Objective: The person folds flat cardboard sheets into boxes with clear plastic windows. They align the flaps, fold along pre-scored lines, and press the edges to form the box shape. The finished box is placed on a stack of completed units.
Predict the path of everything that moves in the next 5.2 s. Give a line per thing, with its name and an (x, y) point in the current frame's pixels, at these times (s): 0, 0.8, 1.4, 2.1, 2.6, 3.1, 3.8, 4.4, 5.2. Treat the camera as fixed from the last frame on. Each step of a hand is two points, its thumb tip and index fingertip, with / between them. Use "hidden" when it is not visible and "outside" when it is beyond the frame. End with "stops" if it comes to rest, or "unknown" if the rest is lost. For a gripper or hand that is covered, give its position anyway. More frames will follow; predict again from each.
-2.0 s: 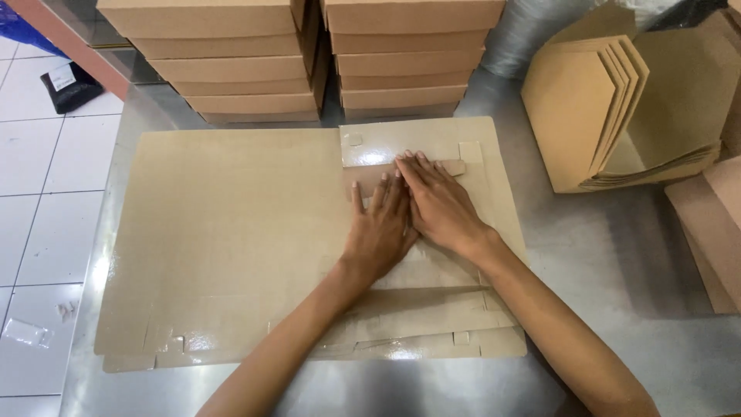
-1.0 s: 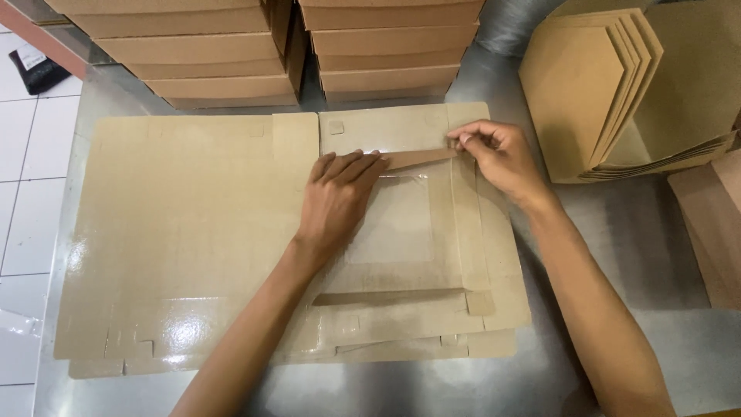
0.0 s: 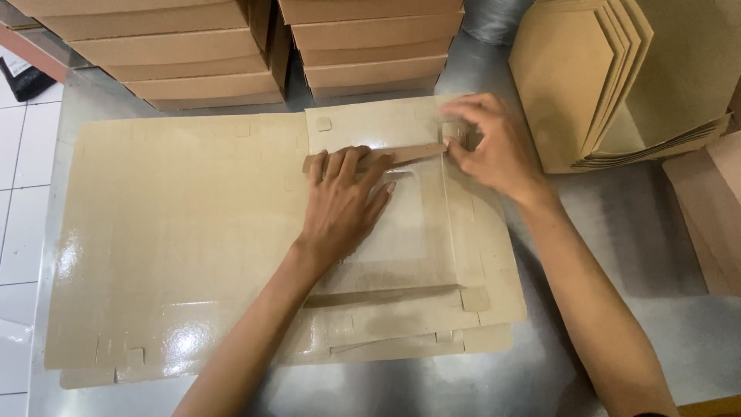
left hand: (389, 184)/(391, 161) (410, 203)/(398, 163) (409, 209)/(397, 164) (416, 202)/(419, 162) (375, 198)/(365, 150) (380, 211)/(363, 161) (365, 215)/(355, 162) (363, 205)/(354, 157) (371, 205)/(373, 150)
right hand: (446, 146)/(440, 112) (425, 183)/(429, 153) (442, 178)/(419, 149) (438, 191)/(427, 134) (430, 191)/(428, 138) (382, 176)/(368, 139) (368, 202)/(352, 156) (378, 206)/(367, 144) (394, 212)/(403, 148)

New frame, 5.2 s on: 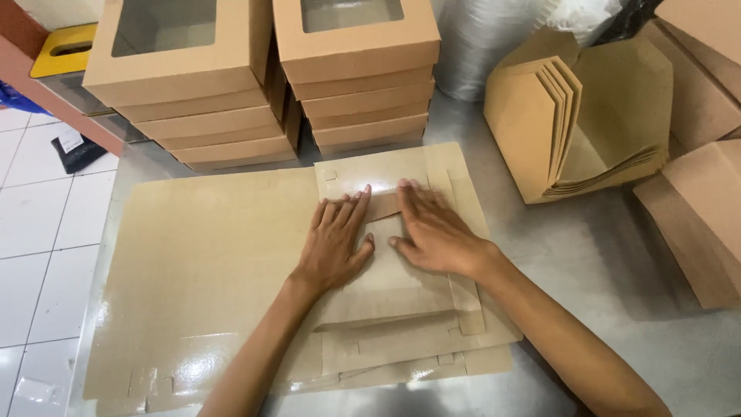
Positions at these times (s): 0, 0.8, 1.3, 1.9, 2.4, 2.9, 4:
left hand: (371, 241)/(371, 195) (378, 239)/(374, 202) (344, 213)/(340, 191) (335, 214)/(329, 186) (346, 232)/(351, 200) (355, 240)/(358, 203) (364, 240)/(359, 205)
right hand: (391, 245)/(396, 191) (423, 227)/(416, 191) (421, 193)/(413, 180) (416, 204)/(408, 186) (379, 226)/(369, 204) (370, 232)/(356, 201) (416, 231)/(410, 184)

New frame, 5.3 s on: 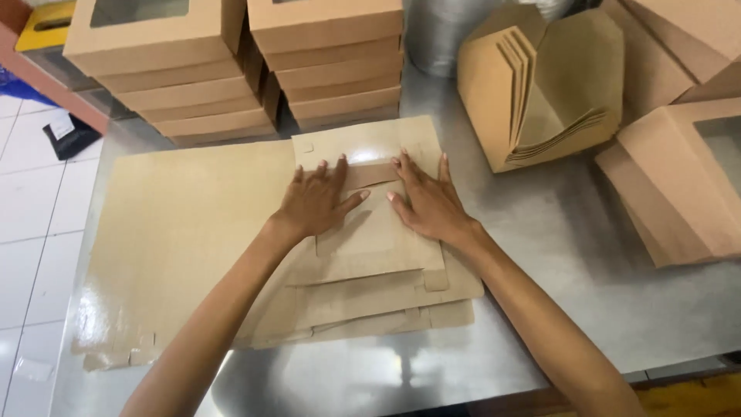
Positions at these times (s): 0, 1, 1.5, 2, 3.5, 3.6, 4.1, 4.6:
flat cardboard box blank with clear window: (272, 232) (263, 237) (266, 232) (265, 233) (102, 194) (88, 191) (226, 234) (251, 227)
left hand: (361, 190)/(343, 159) (317, 208)/(293, 169) (330, 229)/(312, 186) (378, 260)/(365, 218) unknown
right hand: (391, 197)/(399, 153) (364, 294)/(359, 270) (364, 269)/(375, 232) (400, 276)/(402, 209) (366, 239)/(352, 209) (366, 241)/(350, 210) (218, 350)/(236, 302) (246, 301)/(231, 292)

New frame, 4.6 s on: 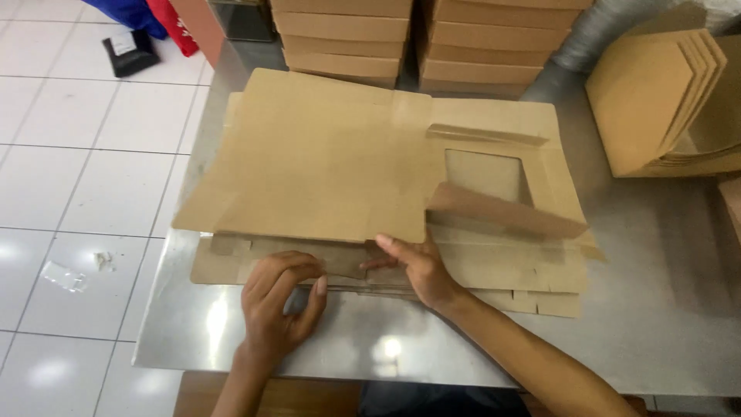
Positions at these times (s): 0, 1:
flat cardboard box blank with clear window: (399, 168) (472, 291)
left hand: (321, 275)/(322, 278) (257, 237)/(238, 229)
right hand: (381, 239)/(362, 228) (549, 357)/(499, 327)

